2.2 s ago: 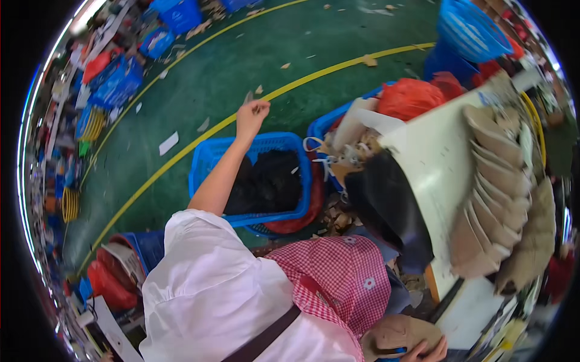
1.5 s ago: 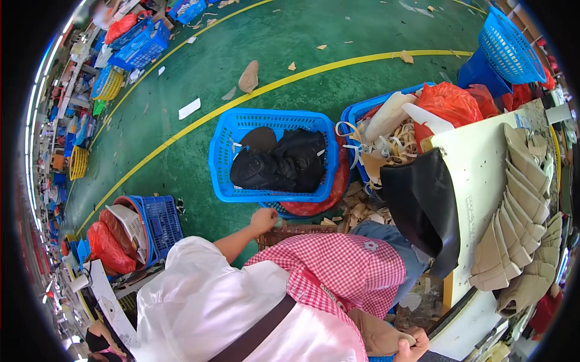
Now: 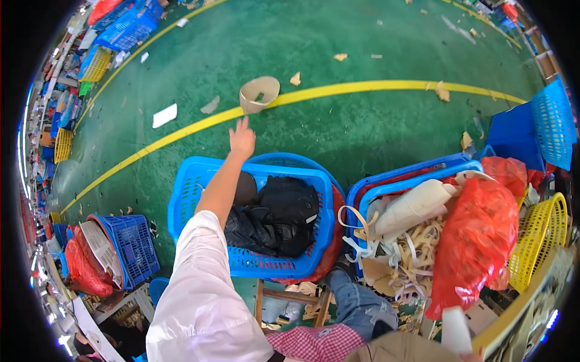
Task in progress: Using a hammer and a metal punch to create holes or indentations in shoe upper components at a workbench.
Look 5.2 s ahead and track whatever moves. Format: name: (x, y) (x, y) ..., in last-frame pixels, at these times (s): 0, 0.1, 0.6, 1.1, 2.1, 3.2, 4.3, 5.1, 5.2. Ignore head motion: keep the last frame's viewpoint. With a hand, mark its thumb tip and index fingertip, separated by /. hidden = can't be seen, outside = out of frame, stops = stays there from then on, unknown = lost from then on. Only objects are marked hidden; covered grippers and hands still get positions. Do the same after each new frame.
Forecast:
metal hole punch: hidden hidden hidden hidden (315, 118) outside hidden outside outside
tan shoe upper: (403, 349) (403, 356) outside outside (414, 351) hidden hidden hidden hidden
tan shoe upper: (259, 94) (259, 94) (256, 83) (258, 93) (352, 113) outside outside outside outside
left hand: (253, 136)/(248, 136) (257, 128)/(253, 127) (251, 103)/(246, 98) (248, 118)/(244, 116) (315, 102)/(321, 99) outside outside outside outside
right hand: outside/(463, 360) (458, 351)/(461, 335) outside outside (421, 341)/(434, 332) outside (272, 350)/(275, 350) outside outside

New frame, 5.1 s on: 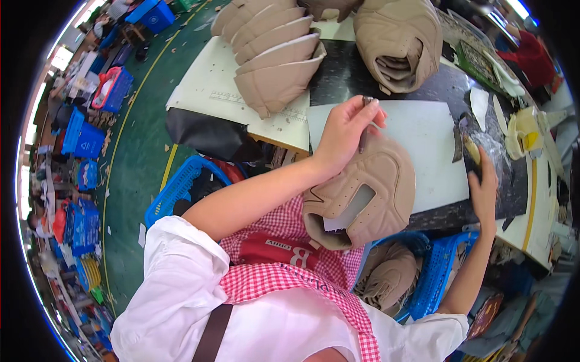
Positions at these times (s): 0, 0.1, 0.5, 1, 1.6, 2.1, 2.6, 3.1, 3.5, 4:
hammer with wooden handle: (469, 147) (470, 149) (403, 151) (410, 172) (467, 192) outside (483, 359) (500, 346) (484, 356) (522, 298)
metal hole punch: (366, 122) (366, 124) (331, 121) (318, 194) (344, 201) (350, 225) (355, 201) (350, 178) (364, 204) (350, 168)
left hand: (375, 107)/(381, 118) (370, 104)/(374, 117) (315, 96)/(331, 108) (323, 206)/(331, 204) (337, 216)/(340, 204) (340, 225)/(345, 218) (343, 210)/(347, 200) (347, 188)/(350, 184) (351, 206)/(352, 197) (354, 175)/(358, 176)
right hand: (481, 171)/(487, 155) (475, 163)/(482, 145) (408, 180)/(414, 171) (402, 189)/(412, 181) (442, 217)/(446, 206) (419, 347)/(424, 321) (431, 311)/(441, 293) (486, 349)/(503, 324) (448, 351)/(453, 329) (491, 292)/(495, 281)

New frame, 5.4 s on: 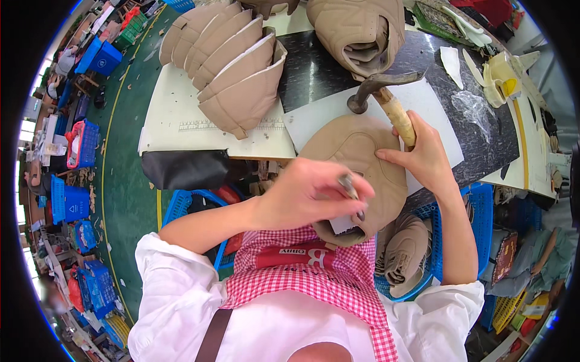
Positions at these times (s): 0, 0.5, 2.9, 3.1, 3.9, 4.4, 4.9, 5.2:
hammer with wooden handle: (388, 101) (485, 177) (394, 238) (407, 271) (459, 108) (397, 120) (530, 279) (464, 232)
metal hole punch: (352, 195) (355, 192) (375, 146) (355, 94) (347, 161) (338, 211) (364, 217) (344, 185)
tan shoe upper: (355, 172) (349, 174) (360, 185) (374, 231) (453, 63) stops
tan shoe upper: (356, 32) (356, 32) (356, 32) (358, 17) (362, 188) (370, 185) stops
left hand: (350, 206)/(363, 191) (359, 207)/(360, 204) (376, 154)/(371, 153) (361, 100)/(361, 93) (303, 258)/(306, 253) (339, 215)/(344, 211) (351, 220)/(354, 217) (348, 195)/(350, 194)
right hand: (382, 155)/(401, 132) (469, 203)/(476, 187) (399, 240)/(411, 219) (422, 249)/(432, 229) (448, 126)/(445, 128) (389, 150)/(402, 135) (517, 267)/(510, 251) (446, 259)/(456, 243)

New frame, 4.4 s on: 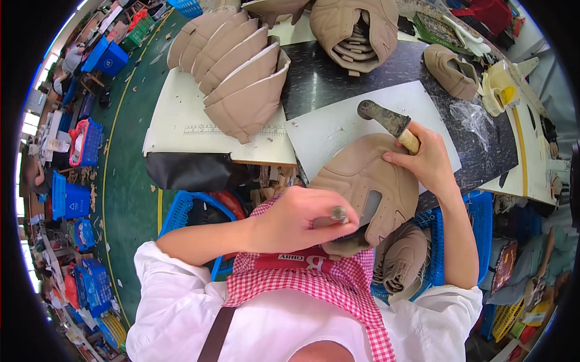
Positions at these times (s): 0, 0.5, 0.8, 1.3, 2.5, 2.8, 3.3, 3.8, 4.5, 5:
hammer with wooden handle: (397, 129) (528, 280) (461, 237) (519, 247) (443, 191) (415, 127) (411, 119) (427, 262) (446, 243) (501, 302)
metal hole punch: (338, 215) (363, 222) (345, 190) (352, 181) (369, 177) (329, 108) (362, 193) (363, 198) (363, 204) (384, 210)
tan shoe upper: (370, 190) (371, 191) (371, 191) (371, 191) (371, 191) (358, 195) (359, 182) stops
left hand: (339, 219)/(344, 216) (351, 225)/(353, 221) (348, 200)/(350, 199) (356, 193)/(357, 186) (362, 184)/(365, 175) (336, 101)/(341, 110) (366, 206)/(366, 204) (368, 230)/(360, 218) (368, 210)/(370, 202) (371, 208)/(373, 200)
right hand: (389, 158)/(402, 143) (515, 269)/(507, 253) (444, 264)/(454, 247) (483, 267)/(488, 256) (429, 215)/(442, 193) (397, 176)/(412, 157) (397, 161)/(414, 150) (433, 297)/(440, 282) (430, 258)/(434, 247) (443, 282)/(454, 266)

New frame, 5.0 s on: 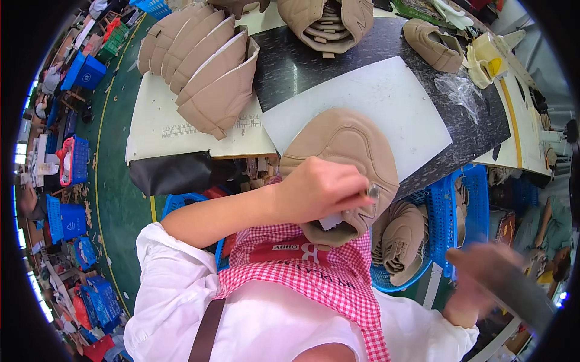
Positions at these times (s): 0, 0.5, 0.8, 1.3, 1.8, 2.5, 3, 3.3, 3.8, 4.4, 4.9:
hammer with wooden handle: (503, 282) (526, 278) (495, 191) (413, 205) (476, 313) (498, 94) (495, 44) (450, 43) (412, 102) stops
metal hole punch: (372, 193) (366, 172) (350, 147) (349, 189) (363, 226) hidden hidden hidden (178, 39) (180, 57) (184, 74)
tan shoe upper: (341, 166) (341, 166) (341, 166) (341, 166) (341, 166) (454, 55) (434, 38) stops
tan shoe upper: (240, 6) (240, 6) (240, 6) (240, 6) (240, 6) (240, 6) (240, 6) (240, 6) (240, 6) (240, 6) (287, 31)
nested stack of tan shoe uppers: (204, 67) (204, 67) (204, 67) (204, 67) (204, 67) (204, 67) (204, 67) (204, 67) (212, 65) (201, 24) (196, 34)
left hand: (358, 192)/(359, 183) (363, 182)/(367, 170) (357, 152)/(358, 153) (352, 197)/(354, 198) (354, 223)/(358, 215) (332, 250)/(323, 247) (355, 236)/(347, 229) (304, 185)/(304, 164) (180, 42)/(189, 54) (147, 70)/(159, 61) (188, 82)/(193, 91)
right hand: (441, 263)/(451, 245) (476, 264)/(481, 245) (469, 215)/(478, 199) (406, 224)/(406, 212) (442, 277)/(448, 269) (485, 96)/(496, 92) (487, 45)/(493, 47) (448, 54)/(458, 49) (314, 122)/(310, 70) (184, 81)/(174, 52) outside

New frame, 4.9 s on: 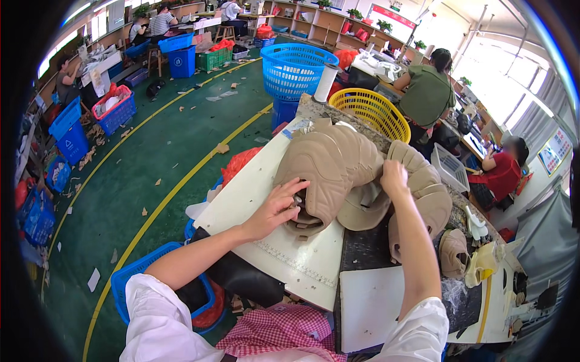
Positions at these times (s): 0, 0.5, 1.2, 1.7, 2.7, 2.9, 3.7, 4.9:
hammer with wooden handle: (425, 303) (425, 303) (435, 302) (404, 296) (403, 355) (428, 351) (415, 345) (401, 338)
metal hole punch: (296, 201) (297, 210) (328, 275) (348, 315) (351, 316) (355, 317) (359, 307) (369, 314)
tan shoe upper: (365, 206) (370, 292) (359, 319) (362, 321) (369, 322) (369, 322) (369, 322) (364, 321)
nested stack of tan shoe uppers: (324, 176) (333, 191) stops
left hand: (299, 212)/(292, 219) (302, 220)/(314, 201) (309, 361)/(316, 356) (354, 320)/(355, 323) (347, 332)/(351, 326) (354, 327)/(355, 323) (360, 314)/(358, 312) (374, 314)/(371, 318)
right hand: (385, 174)/(386, 170) (379, 331)/(373, 331) (418, 307)/(422, 304) (388, 307)/(403, 295) outside/(388, 353) (418, 361)/(422, 351) (396, 353)/(401, 345) (386, 342)/(391, 339)

